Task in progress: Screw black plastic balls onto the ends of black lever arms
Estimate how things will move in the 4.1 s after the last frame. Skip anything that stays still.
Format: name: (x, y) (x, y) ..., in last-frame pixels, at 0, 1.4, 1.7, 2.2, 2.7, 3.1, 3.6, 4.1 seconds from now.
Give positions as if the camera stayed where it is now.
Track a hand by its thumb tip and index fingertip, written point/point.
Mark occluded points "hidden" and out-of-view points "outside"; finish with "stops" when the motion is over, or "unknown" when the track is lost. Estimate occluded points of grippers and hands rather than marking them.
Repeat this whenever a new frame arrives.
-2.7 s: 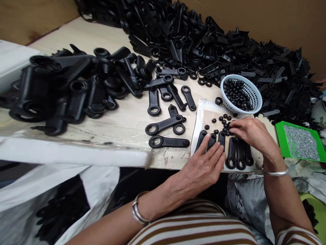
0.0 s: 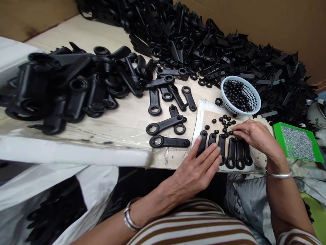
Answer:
left hand: (218, 166)/(222, 158) (216, 165)/(218, 156) (217, 165)/(218, 156) (216, 165)/(217, 156) (216, 165)/(218, 157) (217, 166)/(218, 156) (215, 169)/(217, 159) (212, 168)/(213, 157)
right hand: (235, 132)/(232, 131) (226, 141)/(221, 136) (221, 139)/(218, 135) (219, 136)/(218, 138) (218, 137)/(216, 141) (227, 128)/(219, 125) (211, 128)/(207, 128) (212, 133)/(205, 130)

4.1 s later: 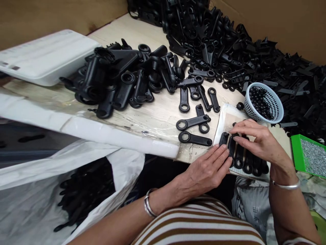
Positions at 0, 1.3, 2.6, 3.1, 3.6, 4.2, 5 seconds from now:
left hand: (230, 170)/(231, 160) (227, 167)/(231, 159) (229, 167)/(232, 159) (228, 168)/(231, 160) (227, 168)/(231, 160) (227, 168)/(231, 161) (223, 165)/(234, 160)
right hand: (236, 136)/(229, 133) (233, 140)/(227, 141) (233, 140)/(229, 144) (236, 137)/(233, 135) (229, 137)/(227, 139) (249, 140)/(242, 135) (312, 161)/(307, 156)

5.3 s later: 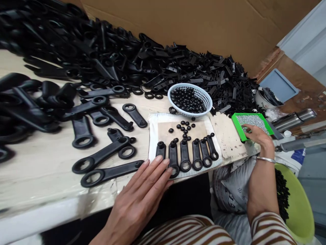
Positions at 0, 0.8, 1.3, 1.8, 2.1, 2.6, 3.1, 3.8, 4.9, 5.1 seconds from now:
bunch of small silver screws: hidden (248, 126) (240, 129) (190, 160) (192, 159) (192, 161) (189, 164) stops
left hand: (167, 179)/(175, 170) (165, 188)/(175, 175) (182, 169)/(196, 165) (185, 150)/(197, 148) (184, 148)/(198, 145) (185, 149)/(200, 148) (185, 153)/(197, 152) (184, 151)/(198, 150) stops
right hand: (245, 133)/(242, 126) (248, 126)/(247, 126) (238, 132)/(238, 129) (201, 159)/(191, 153) (206, 158)/(200, 157) (208, 160)/(205, 160) (219, 133)/(218, 133) (215, 140)/(211, 139) (215, 137)/(212, 137) (212, 137)/(210, 137)

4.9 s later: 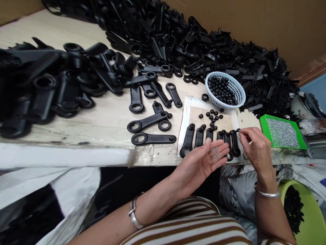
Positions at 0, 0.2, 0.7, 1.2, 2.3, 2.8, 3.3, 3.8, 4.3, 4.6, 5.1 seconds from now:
left hand: (210, 139)/(224, 142) (209, 139)/(222, 142) (208, 138)/(221, 141) (210, 140)/(222, 142) (211, 141)/(221, 141) (211, 141)/(221, 141) (209, 141)/(220, 142) (205, 135)/(221, 142) (204, 135)/(223, 142) (205, 136)/(223, 144) (202, 134)/(219, 139)
right hand: (242, 134)/(239, 133) (238, 133)/(235, 132) (238, 135)/(234, 133) (237, 136)/(233, 134) (232, 135)/(226, 133) (234, 136)/(225, 136) (244, 140)/(239, 132) (221, 152)/(215, 149) (218, 149)/(215, 150) (221, 150)/(219, 154) (228, 131)/(227, 133)

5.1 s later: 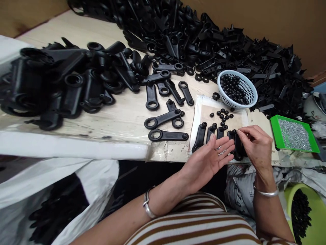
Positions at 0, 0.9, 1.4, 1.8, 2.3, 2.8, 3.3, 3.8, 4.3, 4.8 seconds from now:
bunch of small silver screws: (221, 151) (219, 151) (215, 150) (213, 149) (214, 152) (214, 152) (213, 151) (212, 153) (210, 150) hidden
left hand: (215, 133)/(231, 139) (212, 132)/(229, 137) (209, 133)/(225, 135) (204, 130)/(223, 133) (208, 130)/(228, 135) (206, 131)/(226, 133) (202, 130)/(221, 131) (200, 131)/(220, 132) (201, 132)/(221, 133) (198, 132)/(219, 133)
right hand: (239, 131)/(237, 132) (232, 143)/(230, 146) (231, 129)/(228, 130) (232, 137)/(226, 135) (219, 145)/(216, 146) (225, 135)/(224, 138) (220, 126)/(219, 128) (217, 154)/(211, 151) (216, 152)/(210, 152) (208, 120)/(207, 126)

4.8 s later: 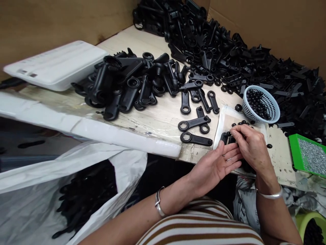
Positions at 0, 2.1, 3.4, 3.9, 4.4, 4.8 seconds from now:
left hand: (223, 141)/(242, 144) (248, 171)/(261, 166) (252, 175)/(261, 167) (249, 179)/(263, 170) (246, 172)/(252, 166) (247, 175)/(252, 169)
right hand: (232, 131)/(230, 135) (293, 187)/(294, 181) (264, 172)/(260, 167) (263, 175)/(261, 169) stops

